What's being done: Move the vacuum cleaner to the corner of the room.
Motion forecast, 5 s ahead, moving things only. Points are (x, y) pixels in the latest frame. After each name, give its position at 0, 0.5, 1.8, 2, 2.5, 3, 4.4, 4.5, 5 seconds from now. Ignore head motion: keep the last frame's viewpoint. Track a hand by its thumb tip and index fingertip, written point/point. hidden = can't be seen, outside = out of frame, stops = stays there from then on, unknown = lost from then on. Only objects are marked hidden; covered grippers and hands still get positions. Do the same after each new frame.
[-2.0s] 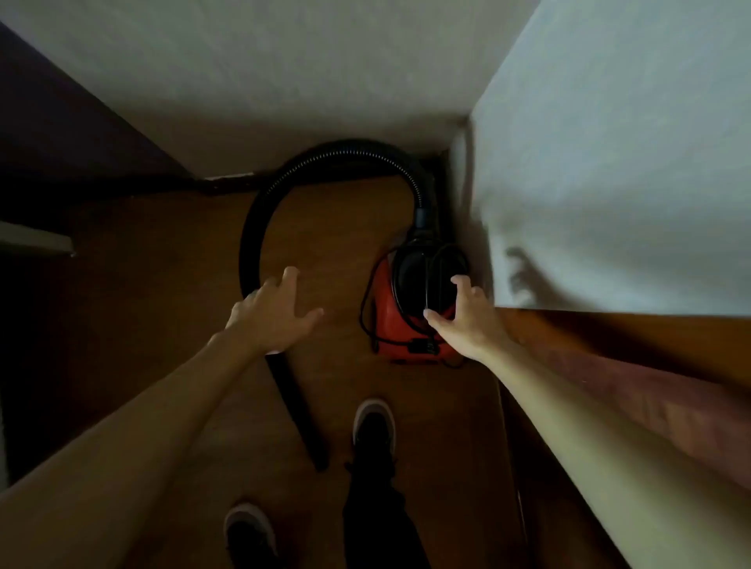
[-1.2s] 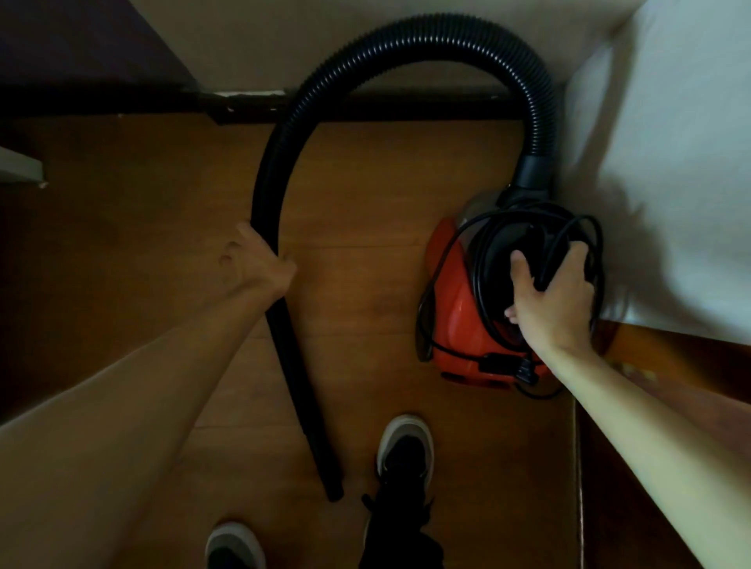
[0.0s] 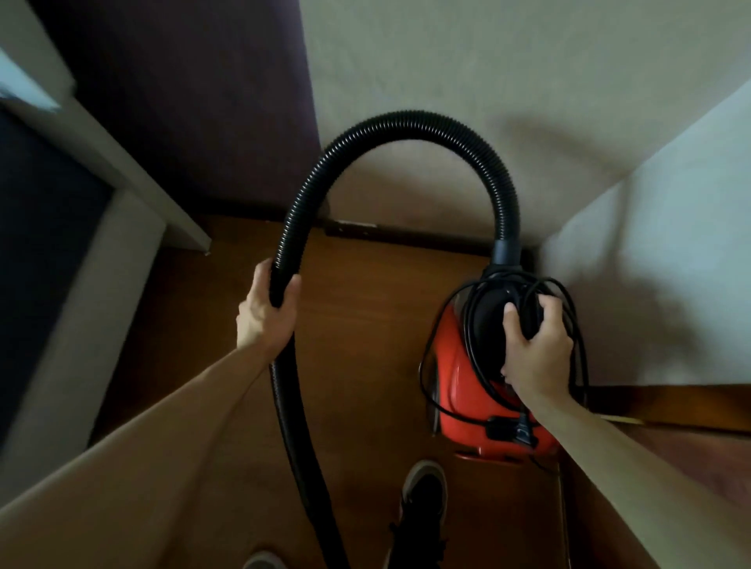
red and black vacuum cleaner: (495, 370) (274, 93) hidden hidden hidden hidden hidden hidden hidden

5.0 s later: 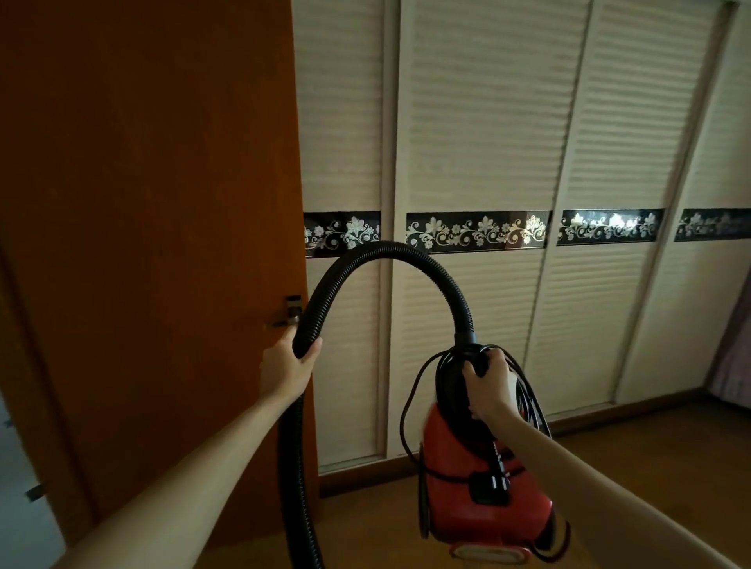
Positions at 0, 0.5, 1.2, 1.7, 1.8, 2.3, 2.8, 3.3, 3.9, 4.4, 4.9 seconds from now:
red and black vacuum cleaner: (481, 455) (512, 356) (572, 323) (648, 319) (664, 323) (736, 322) outside outside outside outside outside
black ribbed vacuum hose: (322, 299) (402, 258) (505, 238) (585, 241) (602, 245) (678, 246) (731, 252) outside outside outside outside
black power plug with cord: (499, 479) (524, 371) (578, 335) (648, 331) (665, 334) (736, 331) outside outside outside outside outside
left hand: (319, 340)/(307, 332) (403, 283)/(395, 284) (502, 254)/(496, 252) (578, 257)/(575, 256) (596, 260)/(593, 259) (671, 262)/(668, 261) (723, 267)/(720, 264) outside outside outside outside
right hand: (471, 361)/(479, 357) (506, 299)/(511, 296) (584, 281)/(590, 282) (666, 281)/(670, 283) (684, 283)/(689, 286) outside outside outside outside outside outside

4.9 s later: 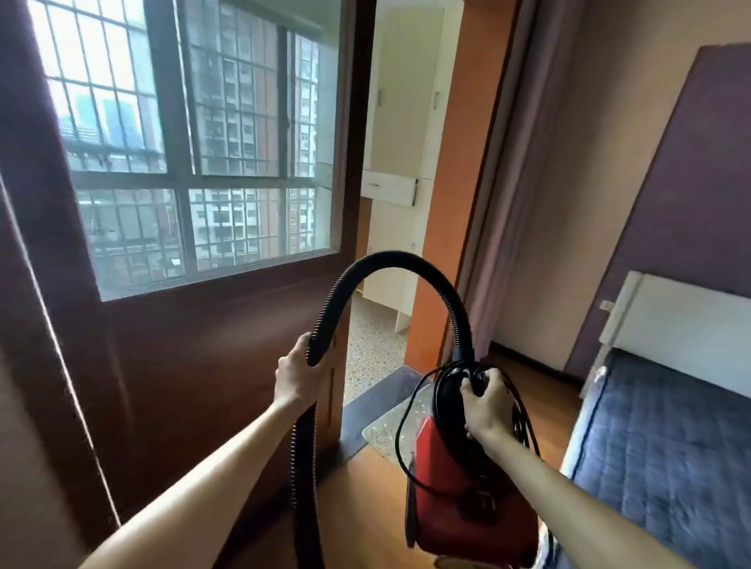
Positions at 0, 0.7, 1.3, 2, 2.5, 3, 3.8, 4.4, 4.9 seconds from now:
red and black vacuum cleaner: (472, 469) (509, 417) (522, 378) (550, 337) (579, 328) (586, 315) (573, 295) (552, 305) (533, 331)
black ribbed vacuum hose: (332, 309) (428, 276) (463, 260) (503, 248) (538, 247) (548, 244) (543, 235) (542, 247) (519, 276)
black power plug with cord: (485, 499) (517, 428) (525, 386) (553, 344) (582, 333) (591, 318) (580, 296) (565, 303) (548, 328)
left hand: (331, 347)/(320, 332) (416, 314)/(412, 307) (454, 294)/(451, 290) (498, 275)/(496, 273) (530, 272)/(527, 272) (539, 269)/(535, 268) (528, 265)/(525, 264) (512, 289)/(506, 289) (498, 319)/(491, 321)
right hand: (468, 378)/(479, 381) (514, 354)/(523, 358) (529, 329)/(539, 332) (561, 299)/(566, 302) (587, 297)/(591, 298) (590, 289)/(594, 289) (571, 276)/(573, 276) (544, 291)/(546, 292) (524, 319)/(526, 319)

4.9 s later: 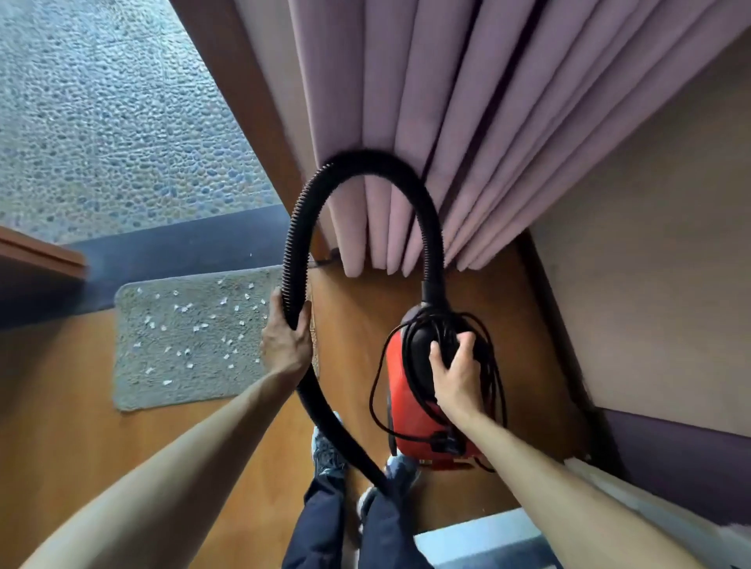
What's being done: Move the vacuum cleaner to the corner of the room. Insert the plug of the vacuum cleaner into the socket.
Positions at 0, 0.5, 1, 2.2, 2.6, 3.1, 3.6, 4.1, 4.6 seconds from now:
red and black vacuum cleaner: (432, 389) (415, 371) (411, 363) (404, 361) (406, 366) stops
black ribbed vacuum hose: (297, 246) (313, 282) (328, 289) (314, 298) (365, 268) stops
black power plug with cord: (454, 442) (422, 407) (416, 393) (408, 394) stops
left hand: (306, 300)/(285, 287) (323, 322)/(306, 313) (336, 327)/(321, 318) (326, 335)/(309, 336) (338, 298)/(319, 283) (375, 174)/(343, 130) (456, 179)/(448, 124) (473, 247)/(490, 206) (435, 338)/(447, 313)
right hand: (436, 342)/(450, 343) (409, 337)/(420, 336) (404, 335)/(413, 334) (402, 339)/(416, 335) (404, 312)/(418, 292) (463, 165)/(480, 101) (584, 197)/(616, 136) (574, 303)/(620, 278) (479, 410)/(512, 398)

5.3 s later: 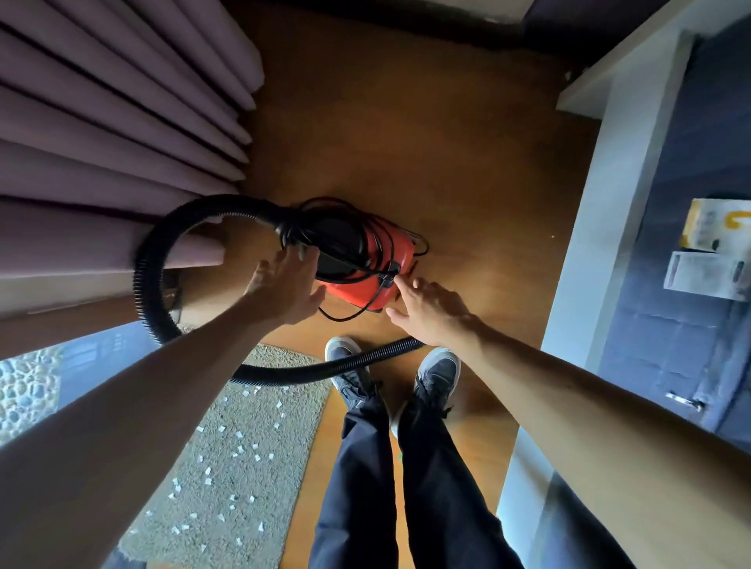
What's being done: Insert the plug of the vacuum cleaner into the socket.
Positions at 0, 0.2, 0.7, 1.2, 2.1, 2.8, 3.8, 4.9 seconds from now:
black power plug with cord: (388, 276) (388, 276) (382, 272) (410, 188) hidden hidden hidden outside
left hand: (325, 285)/(312, 247) (327, 278)/(320, 243) (303, 265)/(303, 250) (310, 238)/(308, 231) unknown
right hand: (387, 306)/(399, 277) (373, 295)/(389, 287) (385, 263)/(371, 270) (406, 181)/(392, 189) unknown

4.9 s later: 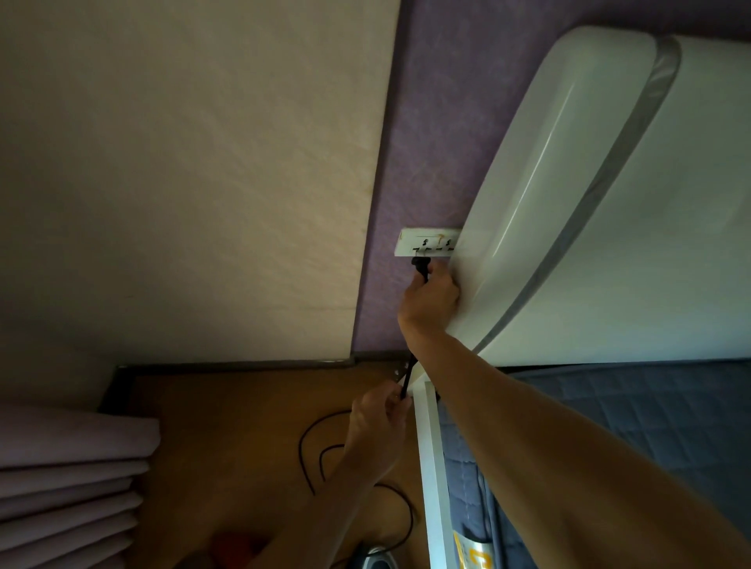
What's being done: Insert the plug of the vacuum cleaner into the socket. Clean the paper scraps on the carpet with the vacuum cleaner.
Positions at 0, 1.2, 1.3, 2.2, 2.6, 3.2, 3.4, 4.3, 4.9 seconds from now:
left hand: (404, 395)/(409, 410) (406, 382)/(408, 391) (405, 382)/(406, 390) (274, 218)/(205, 157) unknown
right hand: (420, 273)/(425, 266) (420, 267)/(434, 248) (420, 266)/(437, 245) (388, 183)/(389, 113) (295, 88)/outside unknown

